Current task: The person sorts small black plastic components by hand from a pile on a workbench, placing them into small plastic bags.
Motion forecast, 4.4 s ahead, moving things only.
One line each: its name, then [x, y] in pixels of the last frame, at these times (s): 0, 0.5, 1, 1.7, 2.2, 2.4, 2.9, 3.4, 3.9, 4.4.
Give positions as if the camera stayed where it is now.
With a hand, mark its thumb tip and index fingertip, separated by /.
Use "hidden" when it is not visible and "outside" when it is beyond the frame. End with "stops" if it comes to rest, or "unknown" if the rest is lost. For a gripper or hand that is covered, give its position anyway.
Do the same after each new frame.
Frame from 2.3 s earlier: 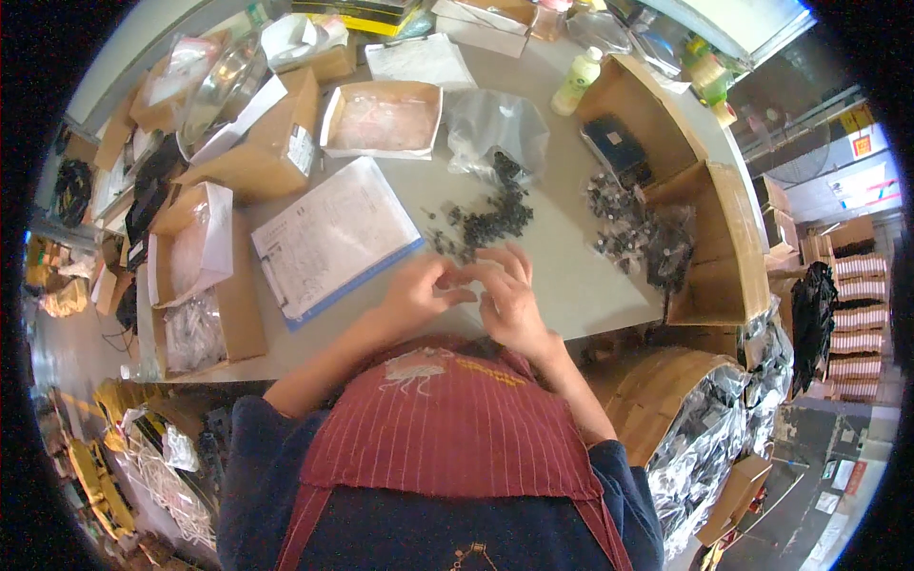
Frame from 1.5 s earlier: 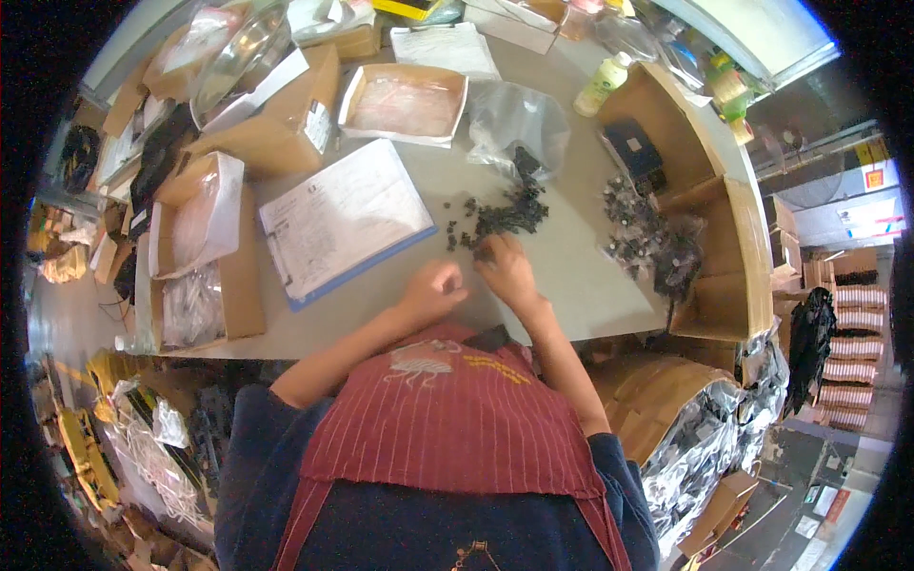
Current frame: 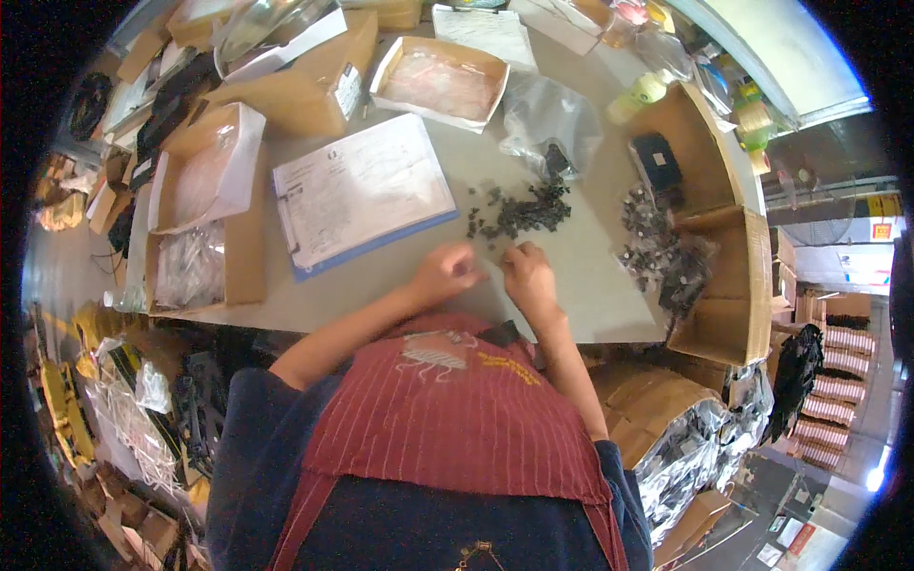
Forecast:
small clear plastic bag: [468, 268] [472, 271] [468, 267] [468, 269] [467, 268] [466, 271] [465, 270] [466, 265] [476, 268] [504, 264]
left hand: [485, 278]/[466, 268] [480, 276]/[466, 268] [480, 275]/[467, 268] [474, 277]/[466, 268] [480, 275]/[465, 269] [475, 276]/[466, 266] [469, 280]/[474, 262] [466, 267]/[464, 263] [470, 262]/[470, 259] [490, 257]/[487, 258]
right hand: [507, 264]/[509, 254] [493, 273]/[495, 263] [514, 240]/[523, 232] [496, 250]/[509, 236] [500, 248]/[507, 237] [498, 257]/[503, 245] [483, 275]/[473, 262] [484, 269]/[489, 262] [491, 276]/[497, 273] [530, 260]/[517, 260]

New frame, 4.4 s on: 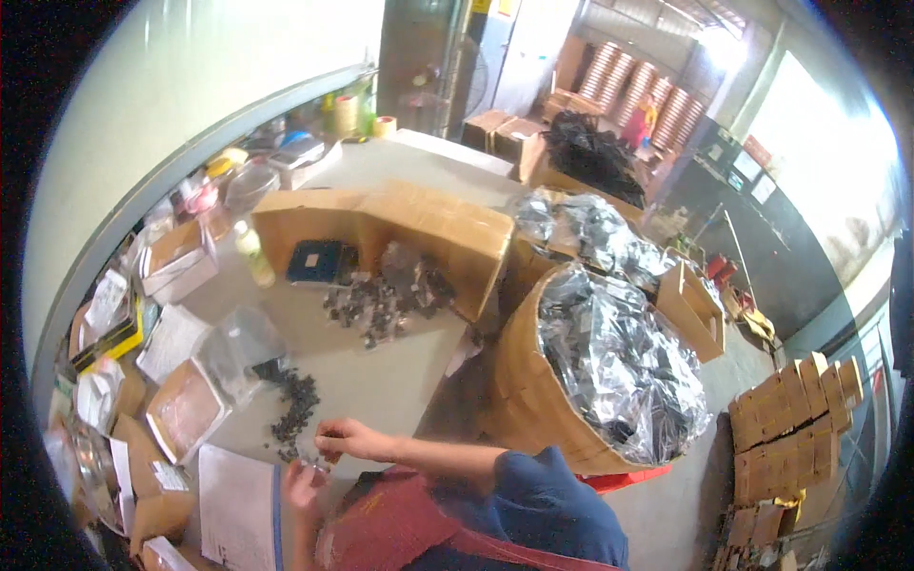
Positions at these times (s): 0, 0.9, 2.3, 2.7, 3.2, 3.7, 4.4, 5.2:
small clear plastic bag: [318, 460] [318, 447] [325, 469] [320, 474] [321, 471] [344, 379] hidden hidden
left hand: [310, 467]/[313, 467] [295, 456]/[307, 448] [315, 470]/[319, 473] [312, 480]/[314, 481] [311, 478]/[320, 472] [306, 447]/[308, 448] [213, 405]/[212, 409] [297, 463]/[298, 456]
right hand: [317, 444]/[320, 449] [333, 433]/[319, 431] [334, 466]/[315, 457] [336, 473]/[311, 450] [335, 461]/[318, 440] [359, 383]/[352, 373] [371, 410]/[367, 405] [311, 454]/[310, 450]

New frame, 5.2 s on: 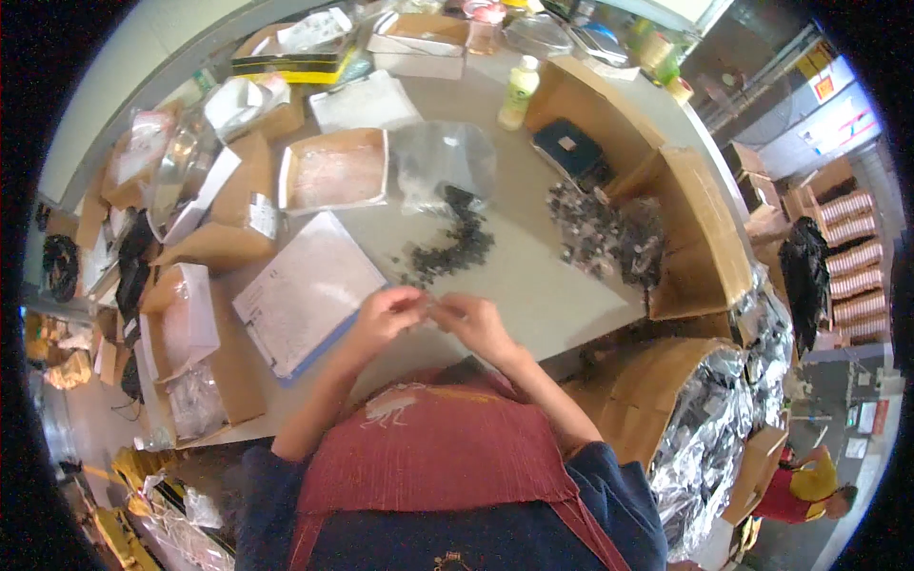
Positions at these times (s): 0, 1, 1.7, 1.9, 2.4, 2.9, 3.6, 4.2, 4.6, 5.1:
small clear plastic bag: [428, 305] [429, 323] [443, 321] [447, 324] [446, 321] [445, 321] [444, 320] [442, 320] [443, 322] [435, 318]
left hand: [422, 304]/[427, 298] [442, 327]/[424, 330] [451, 330]/[446, 318] [454, 331]/[451, 315] [453, 333]/[451, 317] [450, 332]/[447, 317] [451, 331]/[449, 315] [447, 331]/[446, 318] [449, 332]/[447, 317] [440, 329]/[441, 317]
right hand: [443, 306]/[442, 301] [494, 301]/[491, 279] [476, 306]/[474, 298] [465, 322]/[459, 311] [470, 307]/[470, 288] [486, 302]/[481, 291] [472, 311]/[466, 298] [468, 309]/[462, 304] [457, 320]/[453, 313] [452, 304]/[463, 290]

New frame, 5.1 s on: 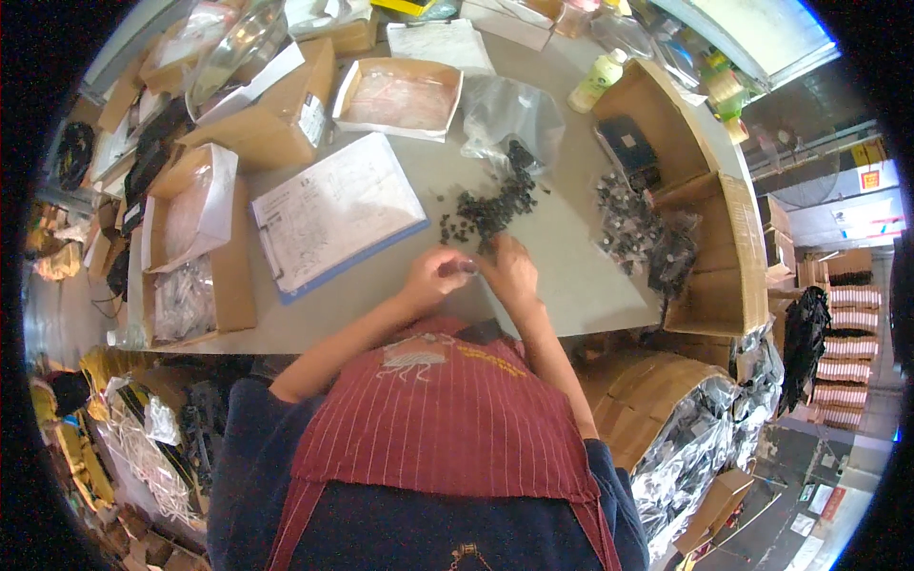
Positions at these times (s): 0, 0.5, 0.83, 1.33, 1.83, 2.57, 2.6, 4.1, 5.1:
small clear plastic bag: [463, 267] [459, 271] [463, 269] [468, 267] [466, 259] [485, 277] [485, 276] hidden hidden
left hand: [465, 279]/[469, 267] [461, 283]/[468, 269] [462, 279]/[469, 263] [468, 265]/[465, 258] [469, 264]/[467, 249] [477, 270]/[478, 263] [477, 270]/[479, 264] [406, 102]/[401, 105] [446, 240]/[450, 237]
right hand: [482, 258]/[496, 247] [489, 271]/[494, 259] [491, 273]/[483, 260] [482, 268]/[486, 258] [478, 263]/[475, 260] [494, 275]/[495, 267] [495, 278]/[496, 270] [565, 242]/[558, 234] [534, 214]/[531, 186]

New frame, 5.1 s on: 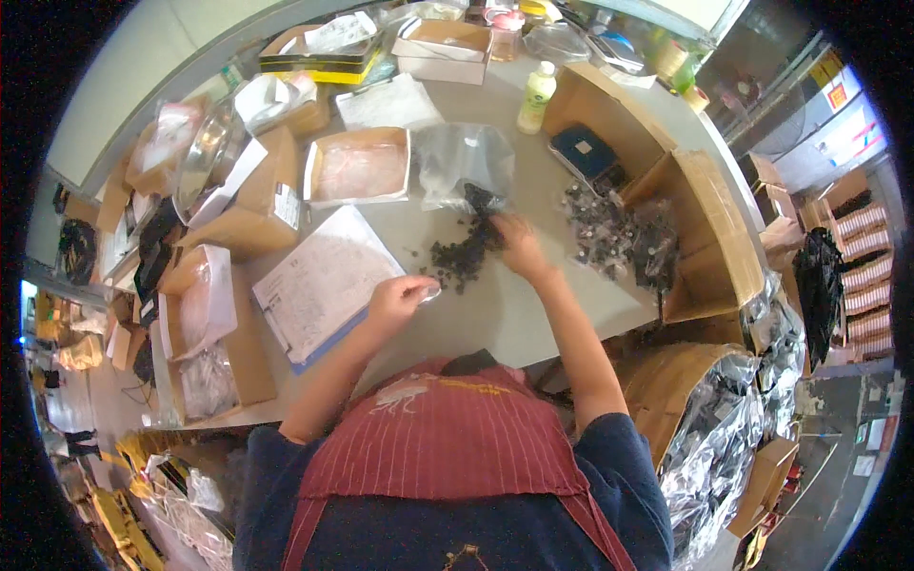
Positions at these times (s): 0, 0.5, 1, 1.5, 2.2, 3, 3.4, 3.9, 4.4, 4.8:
small clear plastic bag: [430, 293] [442, 317] [451, 320] [464, 312] [464, 313] [466, 313] [463, 312] [465, 315] [470, 325] [480, 323]
left hand: [426, 290]/[431, 287] [445, 310]/[435, 313] [467, 323]/[450, 319] [465, 317]/[463, 308] [464, 317]/[469, 307] [466, 323]/[470, 308] [464, 323]/[468, 307] [467, 323]/[469, 308] [473, 340]/[477, 315] [469, 340]/[476, 318]
right hand: [508, 244]/[498, 219] [512, 298]/[503, 272] [520, 302]/[509, 284] [501, 311]/[500, 301] [498, 296]/[503, 281] [491, 304]/[489, 288] [489, 297]/[496, 287] [482, 320]/[473, 313] [523, 333]/[522, 311] [503, 324]/[500, 314]

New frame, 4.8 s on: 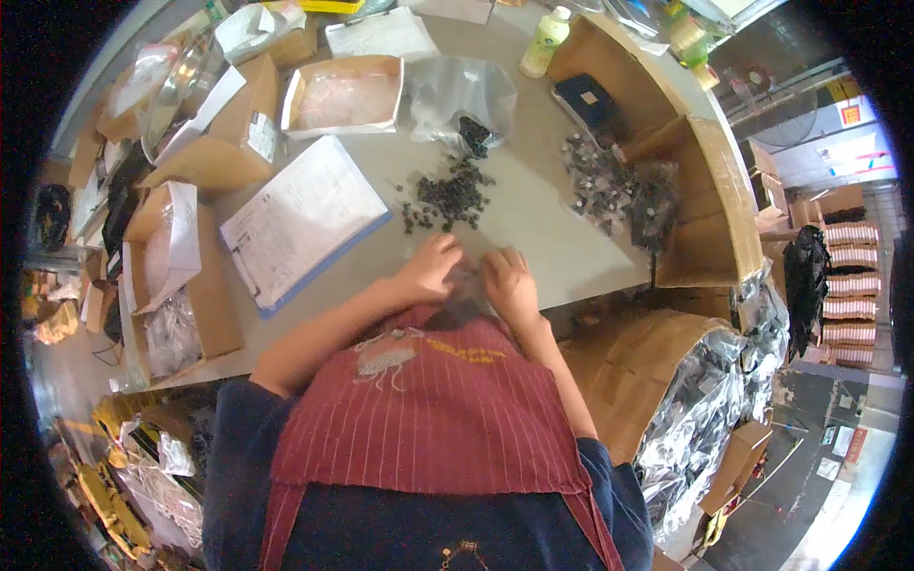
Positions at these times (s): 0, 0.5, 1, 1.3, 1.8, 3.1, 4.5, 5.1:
small clear plastic bag: [464, 267] [457, 264] [454, 265] [448, 244] [452, 235] [463, 247] [454, 272] [454, 273]
left hand: [452, 284]/[461, 262] [448, 279]/[456, 256] [443, 273]/[452, 255] [433, 237]/[451, 223] [436, 263]/[461, 204] [444, 274]/[475, 228] [473, 285]/[475, 273] [478, 289]/[475, 281]
right hand: [490, 269]/[488, 259] [477, 279]/[476, 270] [469, 275]/[469, 264] [510, 247]/[505, 247] [505, 258]/[498, 259] [506, 255]/[499, 257] [481, 271]/[477, 250] [496, 227]/[502, 213]

